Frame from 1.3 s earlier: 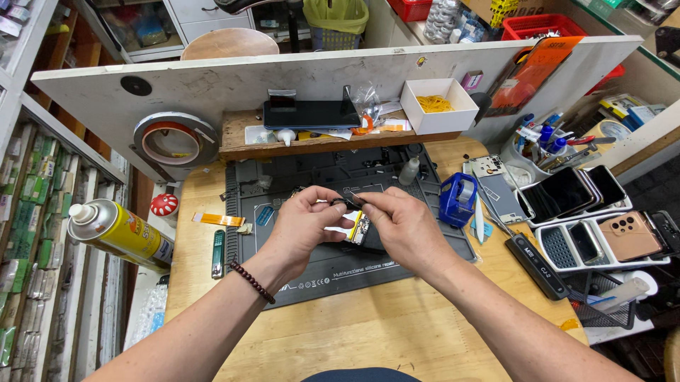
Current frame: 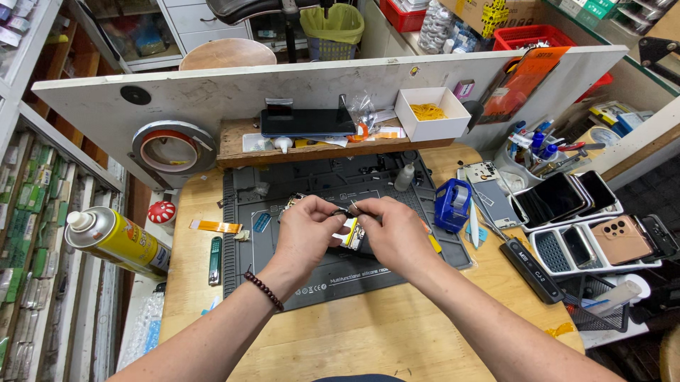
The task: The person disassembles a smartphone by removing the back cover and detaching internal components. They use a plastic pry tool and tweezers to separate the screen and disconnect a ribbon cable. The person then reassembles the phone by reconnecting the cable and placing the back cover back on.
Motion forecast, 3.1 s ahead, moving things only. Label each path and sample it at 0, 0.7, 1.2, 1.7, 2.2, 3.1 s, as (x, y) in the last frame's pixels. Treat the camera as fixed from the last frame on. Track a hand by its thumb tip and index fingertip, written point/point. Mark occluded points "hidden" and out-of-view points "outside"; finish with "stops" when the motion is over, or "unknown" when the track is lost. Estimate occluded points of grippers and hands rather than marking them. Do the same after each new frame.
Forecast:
left hand: (342, 217)/(338, 215) (342, 218)/(339, 215) (343, 217)/(341, 214) (343, 218)/(341, 214) (281, 251)/(276, 241) (323, 231)/(329, 243)
right hand: (359, 213)/(353, 204) (360, 218)/(351, 209) (363, 216)/(356, 208) (360, 217)/(355, 210) (390, 212)/(389, 212) (342, 250)/(372, 222)

